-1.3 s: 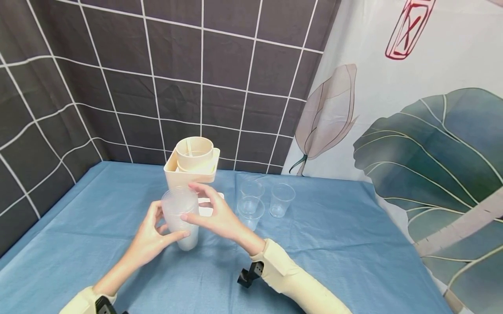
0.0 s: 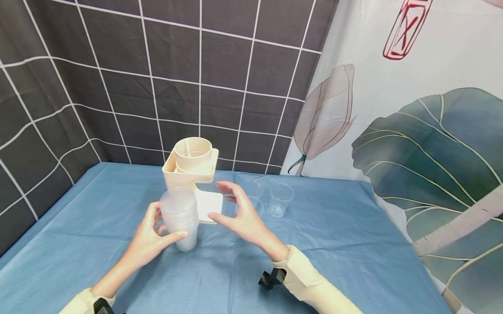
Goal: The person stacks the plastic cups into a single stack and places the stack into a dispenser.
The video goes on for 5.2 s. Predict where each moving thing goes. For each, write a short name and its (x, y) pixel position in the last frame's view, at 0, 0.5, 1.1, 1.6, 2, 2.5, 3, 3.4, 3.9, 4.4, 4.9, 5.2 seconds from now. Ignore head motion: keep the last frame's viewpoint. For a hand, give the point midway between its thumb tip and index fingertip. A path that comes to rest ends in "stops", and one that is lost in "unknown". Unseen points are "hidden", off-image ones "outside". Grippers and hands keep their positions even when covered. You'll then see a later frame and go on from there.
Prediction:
right hand: (216, 199) (238, 196) (254, 200) (256, 207) (255, 210) (255, 211) (254, 210) (254, 210) (254, 210) (255, 210) (252, 208) (248, 205)

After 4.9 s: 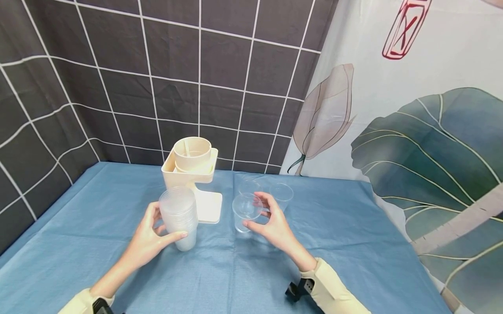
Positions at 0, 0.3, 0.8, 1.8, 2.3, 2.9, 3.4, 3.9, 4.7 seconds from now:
clear plastic cup: (246, 213) (242, 210) (233, 197) (220, 179) (214, 172) (196, 174) (186, 178) (181, 183) (177, 192)
right hand: (252, 208) (248, 205) (239, 193) (225, 174) (221, 167) (205, 168) (195, 171) (189, 177) (186, 186)

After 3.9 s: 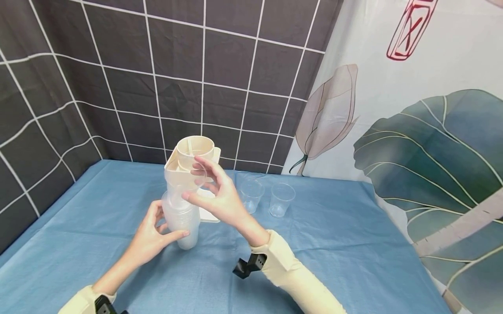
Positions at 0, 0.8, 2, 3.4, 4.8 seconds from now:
clear plastic cup: (185, 181) (181, 191) (180, 201) stops
right hand: (193, 176) (189, 185) (187, 193) (188, 197) (213, 202)

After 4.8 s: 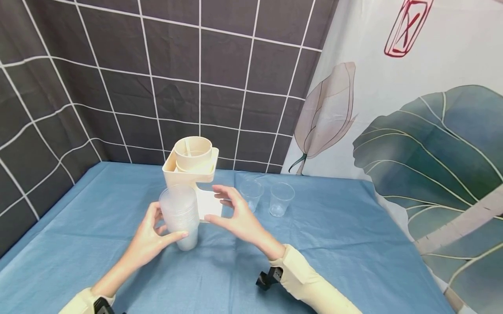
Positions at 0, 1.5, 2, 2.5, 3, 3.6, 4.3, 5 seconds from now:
right hand: (211, 203) (267, 203) (288, 198) (296, 195) (294, 194) (289, 194) stops

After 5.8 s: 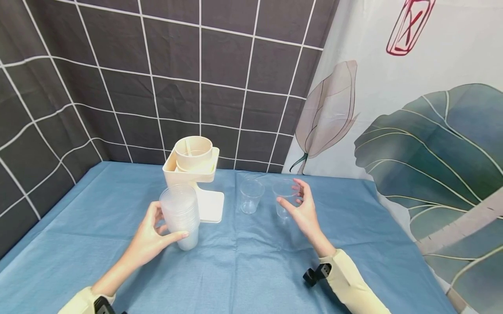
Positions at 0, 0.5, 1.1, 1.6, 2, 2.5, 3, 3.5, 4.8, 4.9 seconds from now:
clear plastic cup: (286, 199) (278, 196) (260, 196) (245, 192) (235, 187) (225, 181) (215, 174) (203, 175) (189, 178) (188, 179)
right hand: (290, 189) (282, 186) (262, 188) (248, 183) (238, 179) (229, 174) (218, 168) (210, 169) (196, 174) (195, 175)

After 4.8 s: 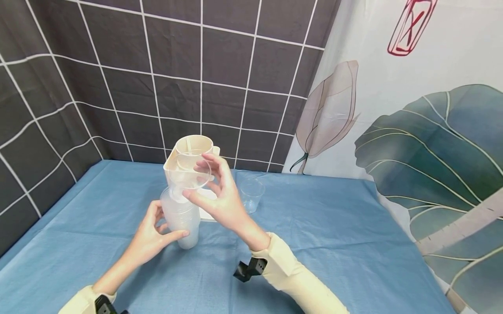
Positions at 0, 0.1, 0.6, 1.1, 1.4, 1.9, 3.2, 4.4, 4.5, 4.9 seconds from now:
clear plastic cup: (189, 177) (189, 178) (183, 182) (180, 189) (178, 193) (177, 199) (179, 202) stops
right hand: (197, 173) (196, 174) (192, 178) (188, 182) (186, 185) (185, 191) (187, 192) (196, 200) (198, 200) (213, 199)

